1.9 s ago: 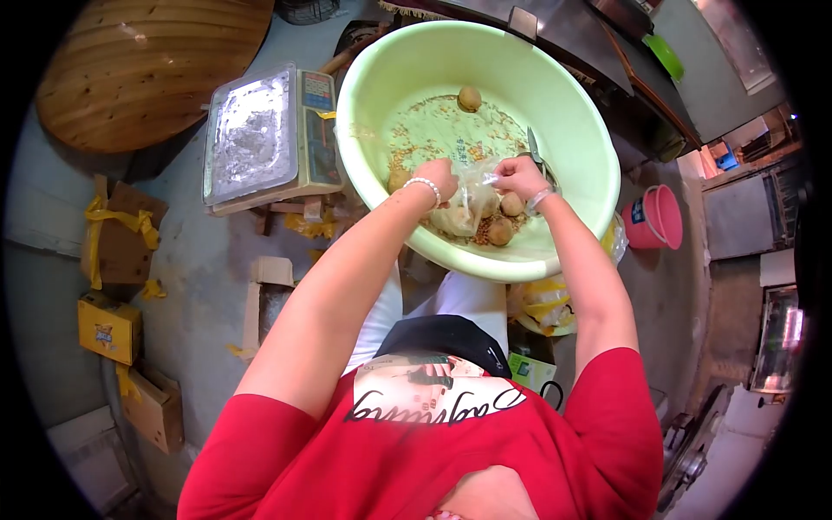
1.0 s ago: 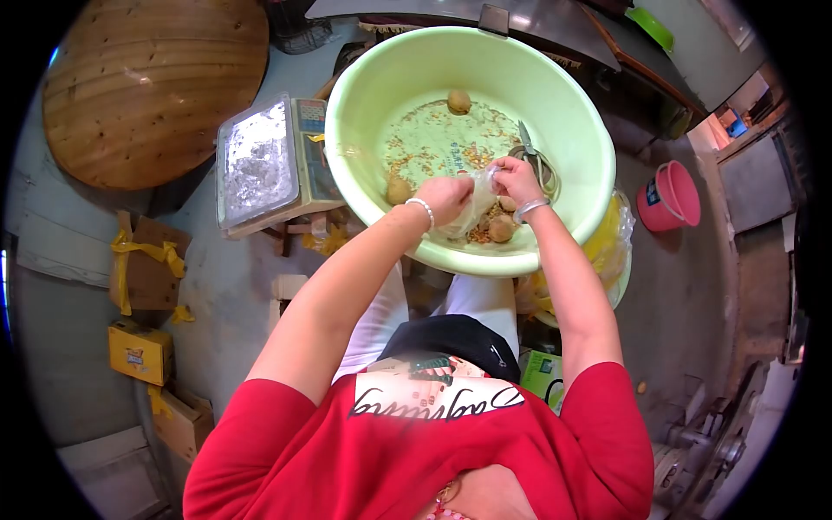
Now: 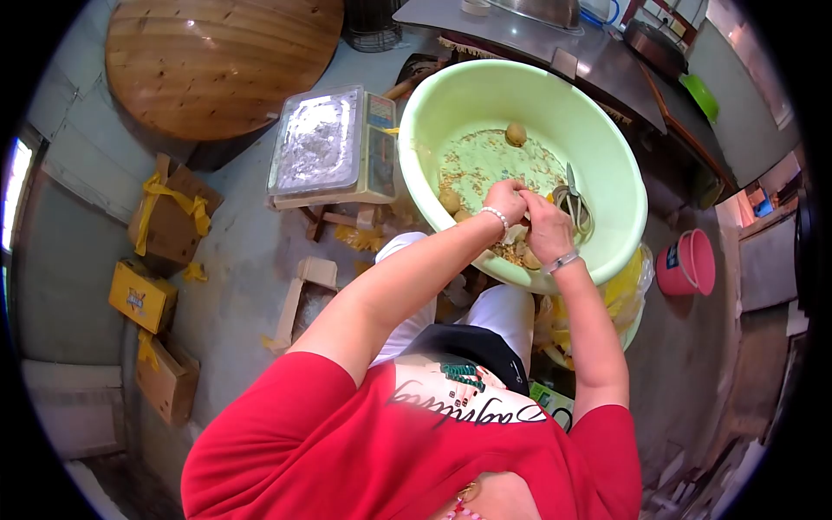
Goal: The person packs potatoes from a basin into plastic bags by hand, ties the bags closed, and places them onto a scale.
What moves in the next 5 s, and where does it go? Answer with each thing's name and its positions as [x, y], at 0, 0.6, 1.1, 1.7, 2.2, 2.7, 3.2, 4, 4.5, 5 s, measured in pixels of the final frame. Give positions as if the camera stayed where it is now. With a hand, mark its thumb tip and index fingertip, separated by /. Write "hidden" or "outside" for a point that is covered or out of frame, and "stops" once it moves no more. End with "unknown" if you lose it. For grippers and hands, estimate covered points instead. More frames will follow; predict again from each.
clear plastic bag with a potato: [512, 235] [513, 219] [368, 83] [327, 128] [319, 152] stops
left hand: [529, 199]/[529, 193] [542, 161]/[541, 152] outside [364, 161]/[360, 149] [372, 209]/[365, 184] [368, 210]/[358, 185] [365, 208]/[359, 186] [364, 259]/[360, 248] [356, 274]/[353, 266] [343, 252]/[339, 246]
right hand: [531, 216]/[523, 194] [544, 251]/[542, 243] stops

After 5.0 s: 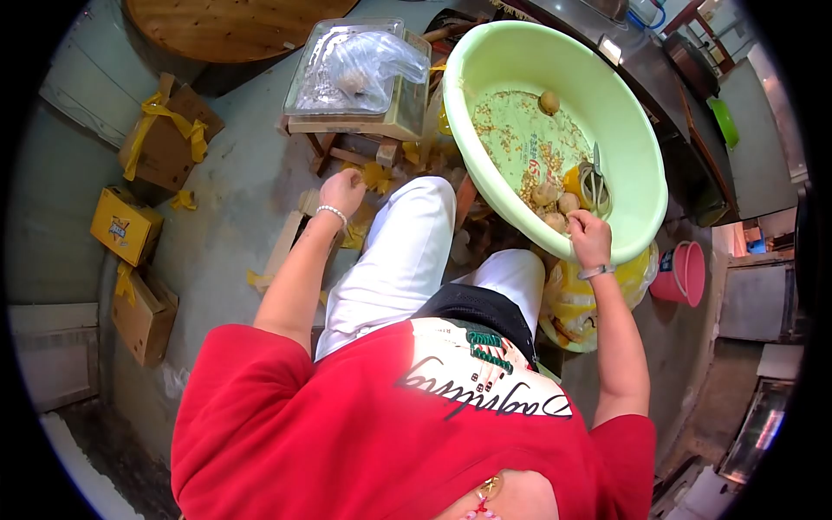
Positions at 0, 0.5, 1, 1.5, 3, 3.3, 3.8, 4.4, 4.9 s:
clear plastic bag with a potato: [364, 70] [364, 70] [355, 57] [351, 55] [550, 123] [545, 194] [524, 183] [534, 186] [532, 186]
left hand: [362, 183]/[358, 177] [390, 107]/[366, 98] [395, 77]/[388, 74] [423, 70]/[390, 61] [595, 64]/[590, 68] [558, 157]/[552, 160] [543, 156]/[534, 160] [555, 166]/[549, 163] [556, 161]/[555, 153]
right hand: [574, 219]/[570, 215] [575, 219]/[571, 215] [573, 217]/[569, 215] [573, 220]/[569, 218] [569, 217]/[577, 198] [543, 202]/[561, 165] [521, 184]/[519, 181] [536, 178]/[529, 179] [542, 162]/[540, 168]

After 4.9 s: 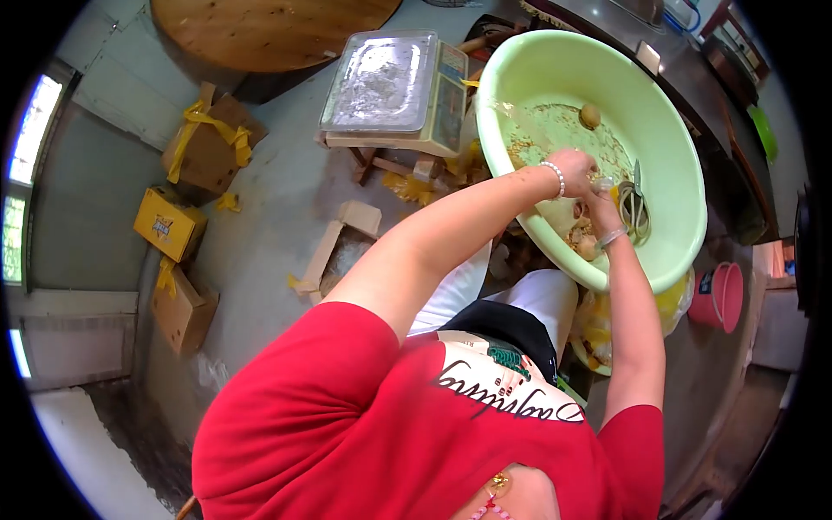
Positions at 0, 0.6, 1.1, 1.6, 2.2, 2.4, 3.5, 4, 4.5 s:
clear plastic bag with a potato: [562, 213] [563, 208] [554, 210] [550, 214] [549, 213] [549, 212] [374, 177] [335, 253] [330, 252]
left hand: [591, 184]/[590, 175] [579, 209]/[590, 173] [569, 190]/[569, 189] [566, 203]/[572, 204] [551, 176]/[547, 173] [568, 182]/[562, 179] [373, 124]/[369, 127] [323, 240]/[325, 239] [308, 241]/[306, 238]
right hand: [577, 184]/[575, 190] [596, 173]/[594, 180] [582, 192]/[579, 189] [583, 193]/[583, 191] [571, 216]/[569, 212] [566, 206]/[568, 200] [567, 212]/[563, 203] [557, 212]/[551, 208] [558, 210]/[553, 209]

